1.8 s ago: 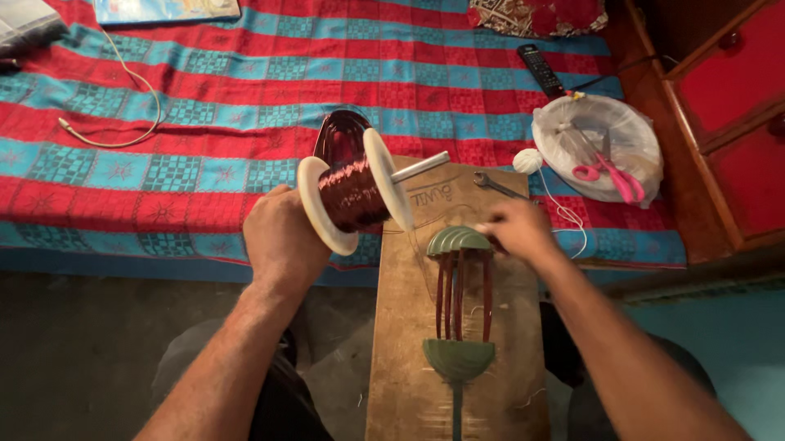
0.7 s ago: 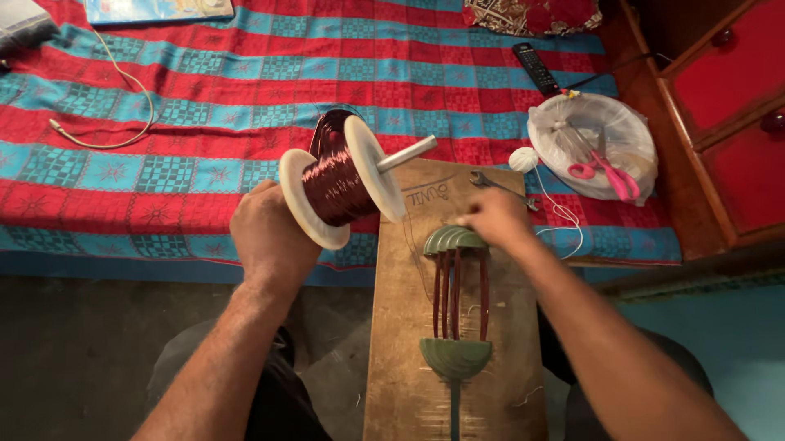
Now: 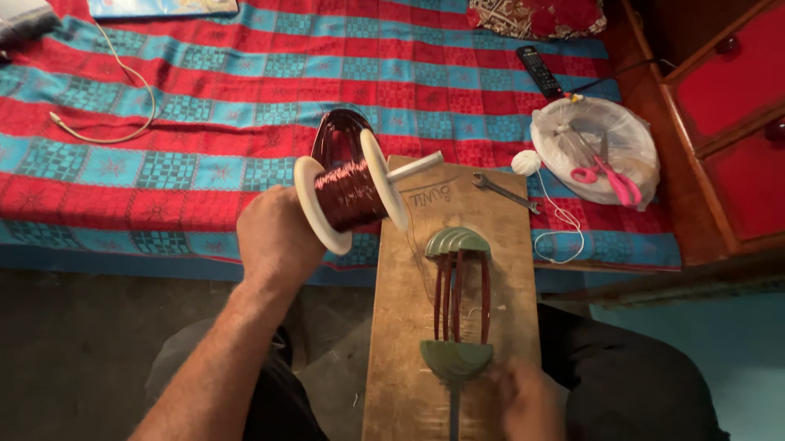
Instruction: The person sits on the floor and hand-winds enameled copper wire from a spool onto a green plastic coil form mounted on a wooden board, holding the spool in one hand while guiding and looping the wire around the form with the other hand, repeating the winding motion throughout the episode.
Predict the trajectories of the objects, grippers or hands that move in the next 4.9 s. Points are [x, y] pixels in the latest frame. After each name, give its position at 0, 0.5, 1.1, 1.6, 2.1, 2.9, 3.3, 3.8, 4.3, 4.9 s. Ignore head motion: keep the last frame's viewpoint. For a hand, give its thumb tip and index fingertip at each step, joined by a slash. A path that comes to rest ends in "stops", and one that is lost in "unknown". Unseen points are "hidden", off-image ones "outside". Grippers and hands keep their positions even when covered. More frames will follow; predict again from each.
white spool of copper wire on a metal rod: [351, 194] [339, 182] [345, 190] [333, 179] [346, 191] [328, 185] [348, 192] [332, 178] [352, 201] [347, 192]
left hand: [335, 225]/[319, 211] [330, 210]/[311, 198] [334, 222]/[315, 210] [328, 211]/[302, 198] [331, 226]/[314, 211] [323, 218]/[301, 204] [337, 229]/[314, 212] [335, 215]/[306, 189] [341, 236]/[321, 218] [337, 224]/[315, 210]
right hand: [497, 373]/[501, 369] [430, 239]/[428, 235] [502, 363]/[510, 358] [434, 239]/[429, 237] [437, 406]/[445, 397] [420, 295]/[421, 298] [477, 382]/[484, 373] [444, 224]/[449, 219] [439, 400]/[448, 387] [442, 229]/[447, 225]

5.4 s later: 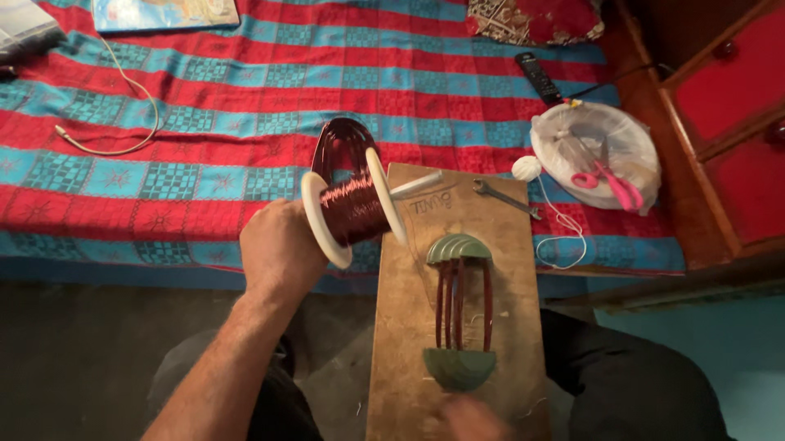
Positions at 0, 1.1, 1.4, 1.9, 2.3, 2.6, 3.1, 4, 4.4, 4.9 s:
white spool of copper wire on a metal rod: [353, 209] [357, 209] [352, 200] [349, 203] [348, 201] [351, 199] [348, 210] [337, 191] [331, 203] [337, 194]
left hand: [340, 241]/[322, 220] [337, 237]/[324, 221] [338, 230]/[322, 218] [334, 229]/[321, 210] [335, 233]/[316, 219] [338, 226]/[321, 216] [330, 236]/[317, 215] [335, 225]/[307, 212] [326, 238]/[297, 222] [333, 226]/[305, 218]
right hand: [441, 405]/[441, 397] [438, 409]/[441, 399] [515, 299]/[517, 304] [422, 322]/[417, 315] [503, 373]/[505, 374] [493, 244]/[504, 259] [424, 365]/[416, 356] [446, 234]/[452, 230] [417, 384]/[413, 368] [513, 307]/[516, 310]

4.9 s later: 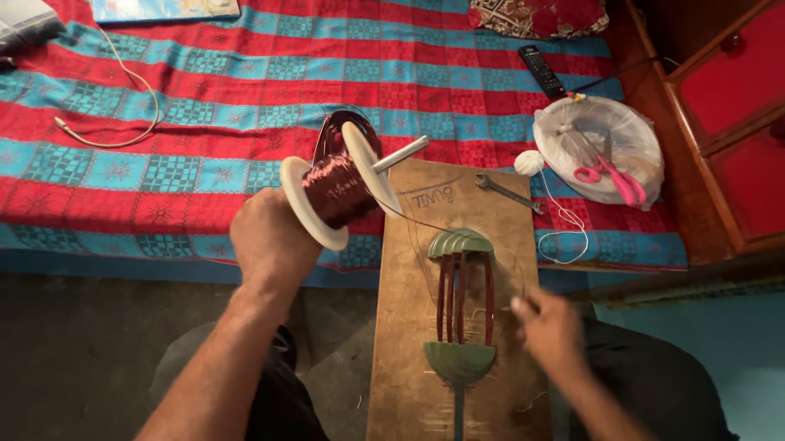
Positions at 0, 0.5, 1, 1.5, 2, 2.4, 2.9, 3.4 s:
white spool of copper wire on a metal rod: [339, 187] [316, 176] [274, 171] [288, 182] [275, 167] [290, 166] [297, 167] [262, 162]
left hand: [335, 220]/[307, 212] [316, 205]/[286, 207] [276, 200]/[244, 204] [287, 217]/[253, 214] [282, 195]/[252, 200] [294, 187]/[265, 183] [297, 191]/[269, 194] [268, 187]/[237, 193]
right hand: [514, 302]/[517, 305] [447, 222]/[444, 206] [402, 246]/[414, 245] [371, 383]/[376, 378] [516, 400]/[514, 405] [539, 292]/[538, 296] [481, 229]/[481, 224] [416, 258]/[414, 254]

